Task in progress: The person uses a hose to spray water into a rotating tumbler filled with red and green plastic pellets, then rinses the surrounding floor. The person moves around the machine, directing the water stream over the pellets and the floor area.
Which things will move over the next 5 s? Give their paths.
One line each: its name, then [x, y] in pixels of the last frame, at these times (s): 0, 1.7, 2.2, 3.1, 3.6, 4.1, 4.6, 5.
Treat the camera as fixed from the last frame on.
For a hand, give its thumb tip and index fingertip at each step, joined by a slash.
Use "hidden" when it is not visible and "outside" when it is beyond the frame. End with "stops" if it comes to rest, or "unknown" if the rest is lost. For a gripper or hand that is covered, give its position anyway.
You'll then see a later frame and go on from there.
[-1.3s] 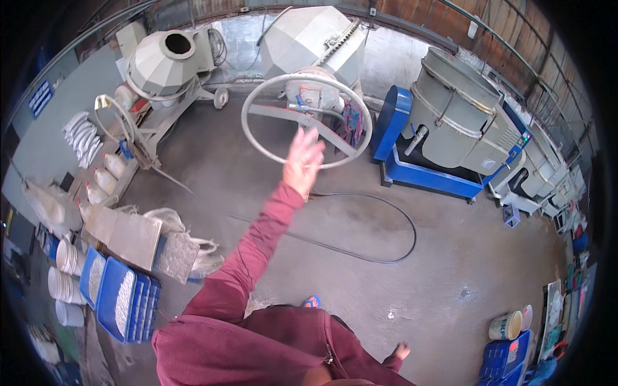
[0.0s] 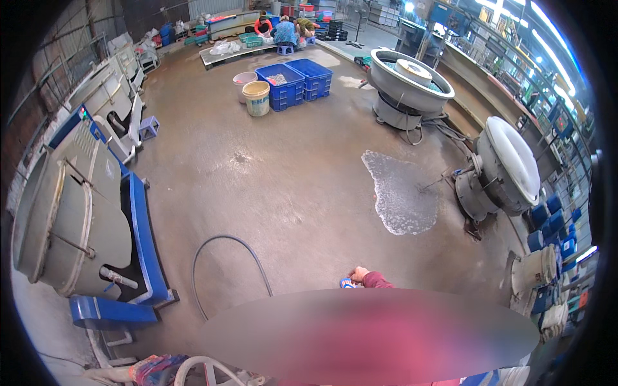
dark grey hose with blue-handled valve nozzle: [220, 236] [550, 182] [568, 214] [563, 234] [556, 206] [551, 190] [543, 179] [543, 181]
left hand: [155, 385]/[144, 377] [558, 137]/[562, 137] [567, 208]/[572, 208] [557, 237]/[558, 231] [558, 218]/[557, 217] [555, 199]/[553, 199] [547, 187]/[547, 189] [545, 181]/[546, 184]
right hand: [350, 280]/[347, 277] [464, 341]/[458, 342] [499, 329]/[493, 328] [561, 236]/[560, 235] [561, 209]/[556, 207] [549, 173]/[545, 178] [543, 170]/[536, 169] [540, 175]/[536, 173]

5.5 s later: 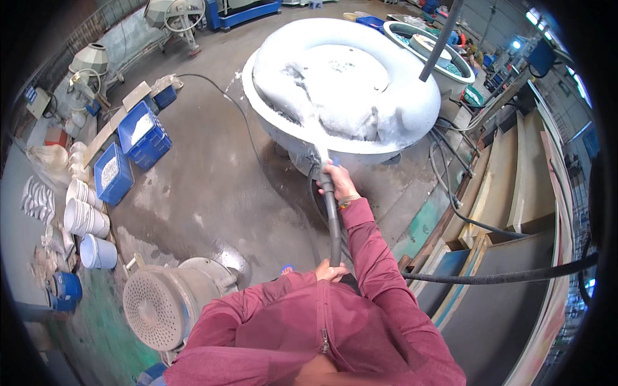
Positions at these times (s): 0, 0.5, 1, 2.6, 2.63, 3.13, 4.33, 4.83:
dark grey hose with blue-handled valve nozzle: [334, 227] [349, 235] [368, 210] [362, 190] [360, 189] [334, 170] [282, 130] [313, 140]
left hand: [349, 270]/[339, 273] [343, 273]/[333, 276] [359, 246]/[352, 249] [377, 236]/[367, 238] [374, 232]/[364, 235] [342, 206]/[332, 211] [280, 165]/[275, 170] [319, 174]/[316, 176]
right hand: [325, 169]/[324, 165] [367, 178]/[368, 175] [396, 155]/[395, 150] [350, 132]/[342, 129] [351, 132]/[345, 131] [334, 125]/[332, 127] [289, 76]/[289, 79] [313, 83]/[311, 86]

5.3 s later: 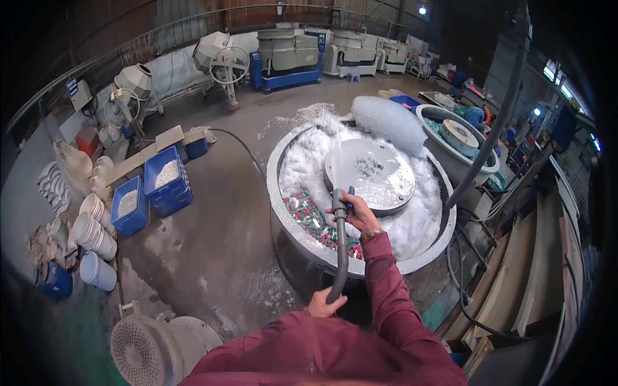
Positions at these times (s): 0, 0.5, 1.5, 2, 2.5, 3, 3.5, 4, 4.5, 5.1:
dark grey hose with blue-handled valve nozzle: [342, 261] [381, 254] [406, 276] [388, 269] [386, 266] [362, 265] [316, 256] [292, 269] [276, 284] [355, 326]
left hand: [345, 300]/[340, 299] [377, 291]/[373, 285] [399, 309]/[396, 300] [392, 303]/[386, 302] [389, 302]/[383, 298] [369, 296]/[362, 295] [324, 292]/[318, 295] [287, 300]/[284, 300] [273, 314]/[270, 313] [329, 352]/[332, 345]
right hand: [345, 198]/[339, 196] [396, 196]/[392, 195] [424, 224]/[419, 220] [394, 200]/[387, 202] [391, 203]/[386, 200] [361, 205]/[354, 208] [313, 191]/[312, 190] [302, 212]/[300, 215] [290, 230]/[289, 233] [404, 282]/[401, 278]

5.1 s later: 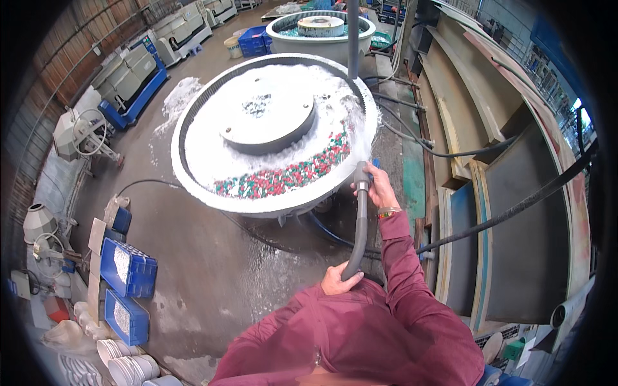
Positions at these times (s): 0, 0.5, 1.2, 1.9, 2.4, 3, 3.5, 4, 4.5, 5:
dark grey hose with blue-handled valve nozzle: [360, 236] [386, 211] [403, 206] [394, 199] [401, 152] [374, 138] [365, 131] [381, 133] [375, 125] [373, 126]
left hand: [362, 275]/[359, 267] [400, 249]/[395, 255] [412, 240]/[406, 248] [409, 215]/[405, 209] [412, 166]/[408, 165] [384, 147]/[382, 147] [374, 140]/[372, 139] [388, 143]/[385, 142] [384, 136]/[382, 135] [382, 135]/[380, 134]
right hand: [366, 168]/[361, 167] [373, 151]/[366, 149] [396, 142]/[385, 135] [394, 159]/[386, 166] [416, 178]/[410, 183] [438, 201]/[434, 205] [437, 196]/[433, 201] [439, 206]/[435, 209] [443, 206]/[439, 208] [439, 201]/[435, 203]

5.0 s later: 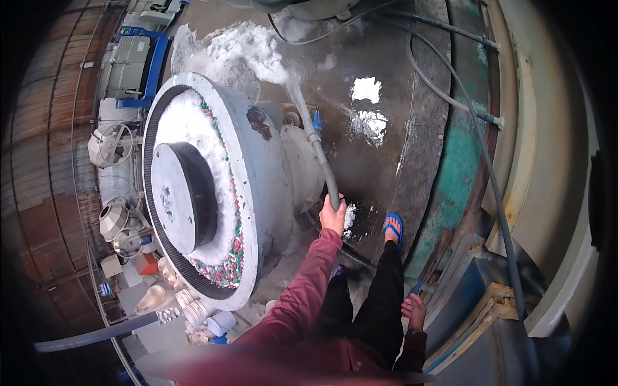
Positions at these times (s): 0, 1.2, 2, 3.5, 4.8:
dark grey hose with blue-handled valve nozzle: [328, 176] [314, 189] [267, 326] [176, 317] [167, 322]
left hand: [341, 199]/[338, 195] [330, 213]/[327, 209] [276, 334]/[265, 328] [183, 323]/[183, 320] [178, 330]/[176, 329]
right hand: [414, 300]/[411, 295] [412, 301]/[410, 297] [373, 310]/[374, 313] [308, 334]/[309, 334] [287, 315]/[288, 312]

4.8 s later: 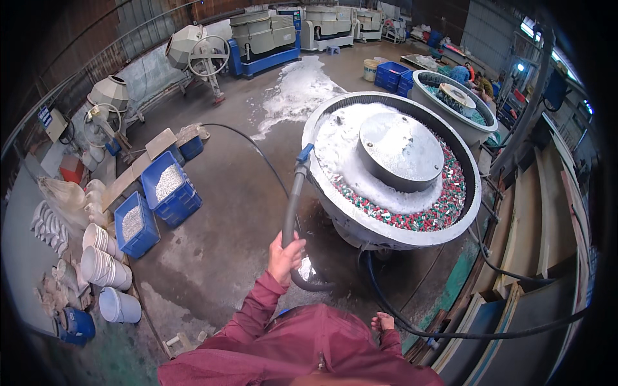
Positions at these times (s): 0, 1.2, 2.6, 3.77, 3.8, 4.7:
dark grey hose with blue-handled valve nozzle: [291, 212] [302, 240] [354, 233] [318, 233] [313, 230] [298, 195]
left hand: [303, 243]/[296, 240] [314, 268]/[308, 264] [357, 266]/[354, 258] [329, 256]/[323, 253] [325, 254]/[319, 251] [294, 209]/[299, 206]
right hand: [380, 315]/[377, 314] [377, 324]/[376, 324] [386, 317]/[383, 316] [387, 332]/[385, 332] [388, 335]/[385, 334] [368, 329]/[365, 328]

